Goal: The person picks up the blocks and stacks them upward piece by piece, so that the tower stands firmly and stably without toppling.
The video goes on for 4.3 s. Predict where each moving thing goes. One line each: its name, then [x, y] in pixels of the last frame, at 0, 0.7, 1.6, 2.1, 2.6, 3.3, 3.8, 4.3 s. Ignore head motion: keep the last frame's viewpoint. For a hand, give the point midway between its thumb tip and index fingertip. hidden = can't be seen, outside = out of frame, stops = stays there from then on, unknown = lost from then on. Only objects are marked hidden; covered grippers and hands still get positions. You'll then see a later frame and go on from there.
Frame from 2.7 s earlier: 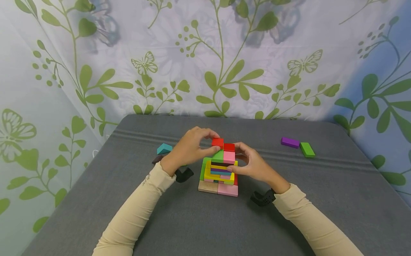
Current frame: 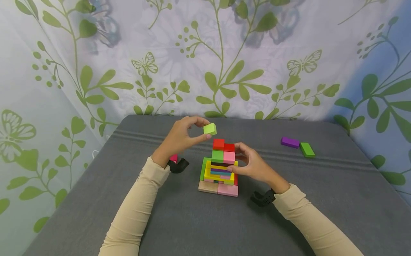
light green square block: [210, 129] [233, 144] stops
magenta square block: hidden hidden hidden hidden [174, 157] [189, 162] [198, 155] [208, 154]
left hand: [213, 133] [235, 146] [231, 146] [205, 136] [179, 150] [190, 164] [199, 158] [210, 157]

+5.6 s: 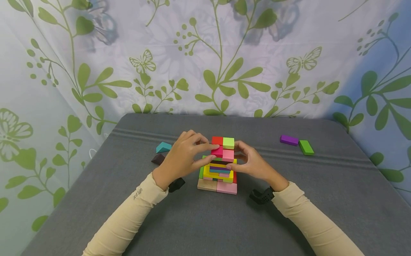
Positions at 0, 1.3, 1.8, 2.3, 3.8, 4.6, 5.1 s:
pink square block: hidden [171, 165] [184, 159] [209, 140] [229, 152] stops
left hand: [217, 153] [174, 166] [188, 161] [213, 143] [219, 146] [219, 147] [220, 157]
right hand: [229, 157] [229, 157] [229, 157] [229, 157] [229, 157] [233, 148] [280, 133]

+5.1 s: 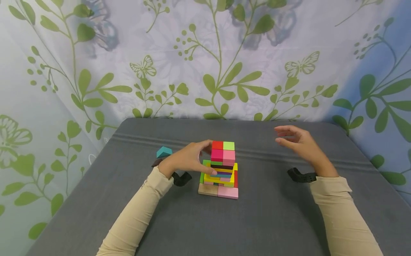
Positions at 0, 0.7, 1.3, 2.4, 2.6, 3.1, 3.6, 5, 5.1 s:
green rectangular block: [306, 151] [306, 150] [303, 136] [238, 138] [229, 140] [224, 142] stops
right hand: [279, 136] [314, 152] [309, 139] [249, 140] [241, 141] [234, 143] [250, 134] [296, 148] [294, 147]

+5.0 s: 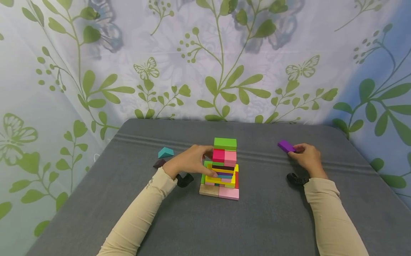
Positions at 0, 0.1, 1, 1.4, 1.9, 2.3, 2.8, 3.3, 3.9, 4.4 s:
purple rectangular block: [287, 147] [286, 147] [250, 131] [234, 148] [226, 154] stops
left hand: [222, 166] [221, 166] [221, 166] [221, 166] [222, 166] [222, 166] [222, 166] [222, 166] [205, 154] [173, 144]
right hand: [296, 150] [294, 149] [263, 137] [246, 151] [239, 158] [238, 157] [239, 152] [234, 160] [231, 162] [231, 163]

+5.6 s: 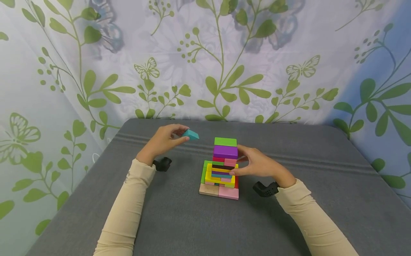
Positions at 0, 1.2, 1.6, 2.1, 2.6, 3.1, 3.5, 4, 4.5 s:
teal triangular block: [191, 135] [226, 138] stops
dark brown triangular block: [160, 163] [160, 163] [160, 163] [160, 163] [160, 163] [162, 164] [165, 163] [183, 153] [203, 145]
left hand: [191, 135] [228, 138] [229, 138] [206, 136] [173, 152] [162, 163] [166, 163] [183, 156] [202, 146]

